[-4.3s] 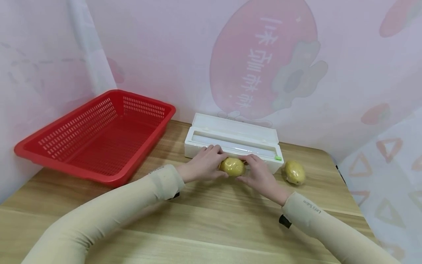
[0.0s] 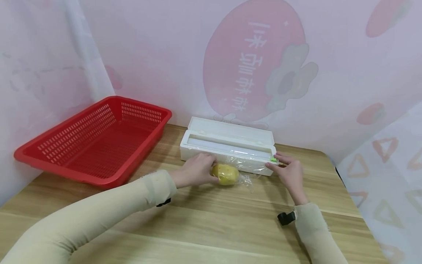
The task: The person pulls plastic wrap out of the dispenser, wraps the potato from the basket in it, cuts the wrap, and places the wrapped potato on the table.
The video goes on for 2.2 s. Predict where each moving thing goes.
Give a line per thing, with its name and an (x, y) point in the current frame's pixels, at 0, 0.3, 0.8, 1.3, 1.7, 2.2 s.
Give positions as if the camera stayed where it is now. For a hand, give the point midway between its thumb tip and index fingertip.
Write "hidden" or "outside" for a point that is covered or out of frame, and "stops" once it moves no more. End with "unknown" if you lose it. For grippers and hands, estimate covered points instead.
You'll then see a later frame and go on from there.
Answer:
clear plastic wrap sheet: (231, 168) (246, 175) stops
left hand: (211, 172) (228, 163) (258, 159) (266, 159) (266, 161) unknown

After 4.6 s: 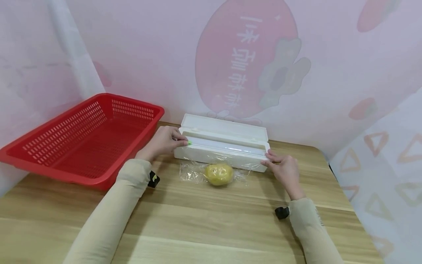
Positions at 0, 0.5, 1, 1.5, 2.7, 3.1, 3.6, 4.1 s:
right hand: (255, 158) (255, 158) (251, 157) (243, 157) (245, 154) (245, 155) (245, 155) (251, 158)

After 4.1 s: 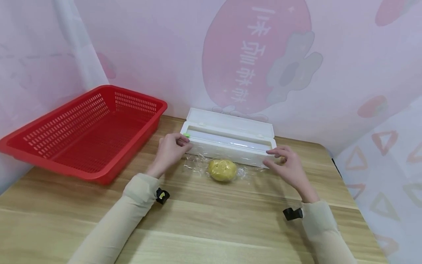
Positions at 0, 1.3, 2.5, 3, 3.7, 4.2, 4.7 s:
clear plastic wrap sheet: (224, 163) (224, 165) (223, 170) (222, 170) (227, 171) (230, 180) (222, 184)
left hand: (183, 144) (180, 147) (184, 169) (182, 167) (214, 165) (213, 165) (217, 168)
right hand: (256, 158) (257, 167) (244, 177) (243, 177) (230, 161) (222, 165) (217, 169)

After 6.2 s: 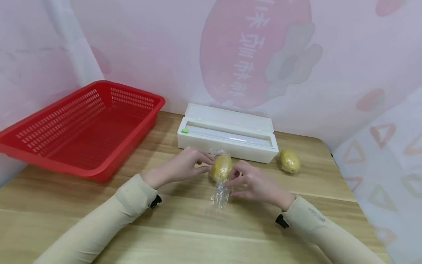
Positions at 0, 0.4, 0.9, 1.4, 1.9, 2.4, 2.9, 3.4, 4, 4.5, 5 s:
yellow potato: (222, 169) (221, 168) (222, 170) (222, 173) (223, 173) (225, 173) (226, 173) (225, 173) (225, 174) (231, 177) (231, 175)
clear plastic wrap sheet: (221, 180) (222, 173) (224, 170) (223, 171) (224, 171) (226, 172) (227, 173) (227, 172) (225, 172) (235, 180) (231, 180)
left hand: (205, 167) (206, 167) (220, 174) (217, 169) (215, 167) (217, 165) (221, 169) (221, 170) (214, 168) (216, 169) (218, 170)
right hand: (220, 190) (220, 178) (222, 172) (219, 173) (215, 174) (217, 170) (219, 164) (218, 163) (221, 168) (224, 163) (232, 167)

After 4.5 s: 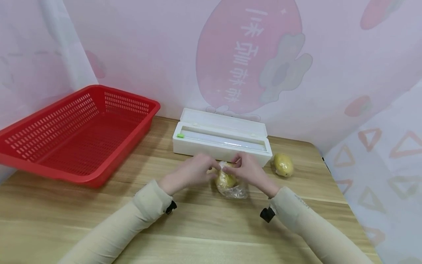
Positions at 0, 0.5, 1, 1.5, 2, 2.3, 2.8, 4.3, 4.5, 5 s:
left hand: (212, 173) (213, 174) (215, 177) (216, 181) (222, 184) (220, 180) (218, 180) (226, 181) (229, 181) (225, 178)
right hand: (220, 167) (227, 171) (226, 196) (226, 185) (223, 171) (224, 169) (228, 181) (222, 172) stops

